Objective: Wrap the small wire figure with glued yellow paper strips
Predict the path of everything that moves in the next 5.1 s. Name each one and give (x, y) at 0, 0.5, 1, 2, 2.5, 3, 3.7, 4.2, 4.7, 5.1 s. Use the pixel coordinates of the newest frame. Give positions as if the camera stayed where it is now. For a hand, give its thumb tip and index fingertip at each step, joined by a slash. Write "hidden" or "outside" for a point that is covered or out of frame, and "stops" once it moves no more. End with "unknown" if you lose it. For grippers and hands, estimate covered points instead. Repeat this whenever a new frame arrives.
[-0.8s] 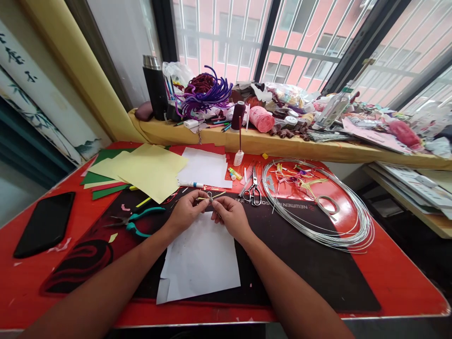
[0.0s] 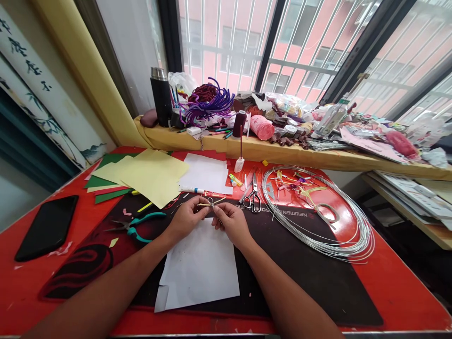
left hand: (213, 206)/(209, 205) (211, 208)/(209, 204) (206, 202)/(202, 205) (206, 204)/(202, 202) (210, 207)/(207, 202) (212, 206)/(208, 204) (211, 206)/(208, 205) (211, 206)/(208, 205) (209, 203)/(207, 202) (204, 197)/(200, 206)

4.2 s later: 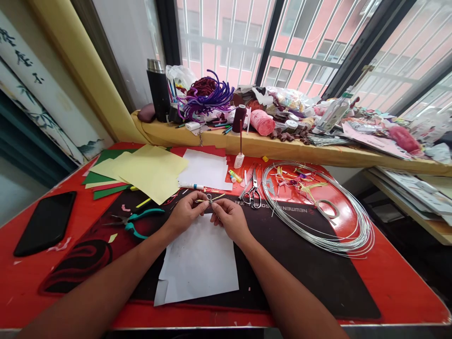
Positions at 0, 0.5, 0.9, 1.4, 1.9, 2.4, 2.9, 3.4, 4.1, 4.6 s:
small wire figure with yellow paper strip: (210, 201) (213, 198) (212, 199) (209, 201) (205, 202) (206, 202) (207, 203) (207, 203) (205, 209) (205, 216)
left hand: (210, 202)/(207, 201) (208, 199)/(206, 198) (203, 193)/(199, 201) (196, 188)/(193, 198) (192, 185)/(189, 196) (195, 187)/(191, 197) (194, 186)/(191, 195) (194, 186)/(193, 195) (199, 196)/(191, 205) (197, 202)/(192, 210)
right hand: (211, 203)/(211, 210) (213, 201)/(213, 206) (214, 200)/(214, 207) (213, 200)/(212, 205) (213, 201)/(212, 206) (210, 204)/(213, 211) (211, 202)/(213, 211) (211, 202)/(213, 210) (228, 192)/(226, 199) (226, 193)/(225, 199)

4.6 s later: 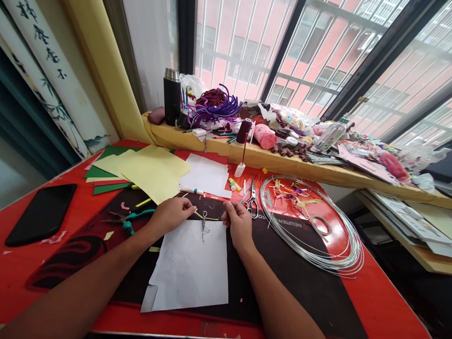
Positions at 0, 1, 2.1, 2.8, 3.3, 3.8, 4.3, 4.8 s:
small wire figure with yellow paper strip: (203, 221) (203, 220) (203, 221) (203, 220) (202, 221) (202, 222) (203, 222) (196, 212)
left hand: (196, 207)/(190, 214) (194, 207)/(188, 213) (194, 207)/(188, 213) (191, 194)/(184, 202) (193, 194)/(191, 203) (206, 207)/(202, 211) (205, 209)/(200, 214) (201, 200)/(196, 207)

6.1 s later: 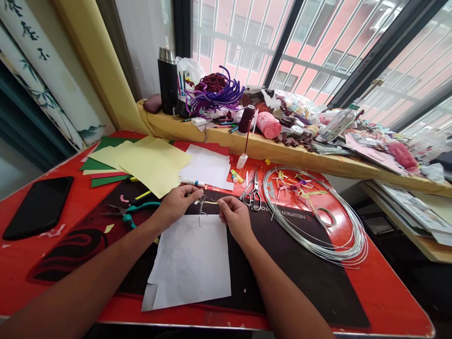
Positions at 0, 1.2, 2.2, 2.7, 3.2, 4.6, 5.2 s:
small wire figure with yellow paper strip: (201, 204) (209, 197) (207, 204) (206, 204) (207, 207) (206, 210) (207, 211)
white paper sheet with torn edge: (191, 261) (193, 262) (194, 263) (194, 265) (190, 272) (190, 268) (190, 268)
left hand: (206, 190)/(202, 197) (213, 204)/(210, 213) (206, 210)/(203, 219) (204, 210)/(198, 221) (203, 212)/(196, 220) (190, 187)/(183, 192) (134, 167)/(140, 163)
right hand: (218, 199)/(219, 205) (230, 192)/(226, 198) (230, 192)/(225, 199) (227, 193)/(222, 200) (227, 194)/(222, 200) (229, 192)/(225, 199) (230, 193)/(226, 200)

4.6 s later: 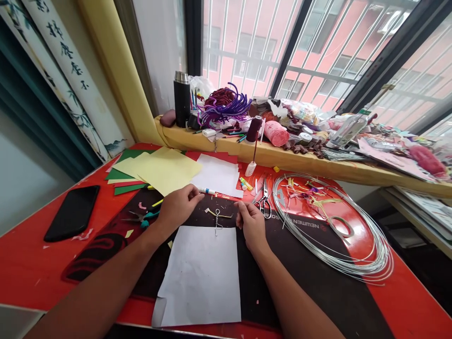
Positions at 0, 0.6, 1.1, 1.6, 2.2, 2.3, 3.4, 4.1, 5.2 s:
large yellow paper sheet: (168, 169) (168, 169) (171, 172) (168, 169) (148, 166) (151, 166) (153, 136) (163, 171) (197, 172)
left hand: (201, 195)/(195, 200) (152, 177)/(157, 173) (158, 189)/(170, 181) (153, 180)/(160, 177) (132, 164)/(137, 153) (135, 165)/(141, 154) (156, 167)/(162, 164) (166, 189)/(173, 186) (184, 191)/(197, 185)
right hand: (239, 200)/(235, 207) (239, 201)/(236, 208) (239, 201)/(234, 208) (238, 202)/(234, 208) (237, 202)/(233, 208) (236, 202)/(233, 208) (234, 203)/(231, 210) (232, 204)/(229, 211) (229, 205)/(228, 212)

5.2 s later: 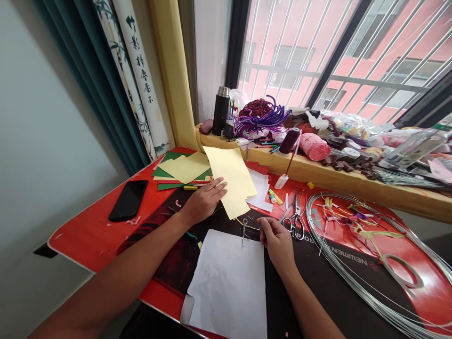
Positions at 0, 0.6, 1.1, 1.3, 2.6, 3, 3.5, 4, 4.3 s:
large yellow paper sheet: (231, 179) (231, 184) (215, 173) (202, 169) (205, 173) (206, 173) (203, 175) (213, 176) (213, 178)
left hand: (217, 196)/(229, 192) (218, 198)/(229, 195) (207, 188)/(217, 182) (200, 183)/(207, 178) (203, 191)/(208, 187) (203, 191)/(209, 188) (199, 183)/(209, 175) (203, 191)/(211, 188) (204, 193)/(211, 187)

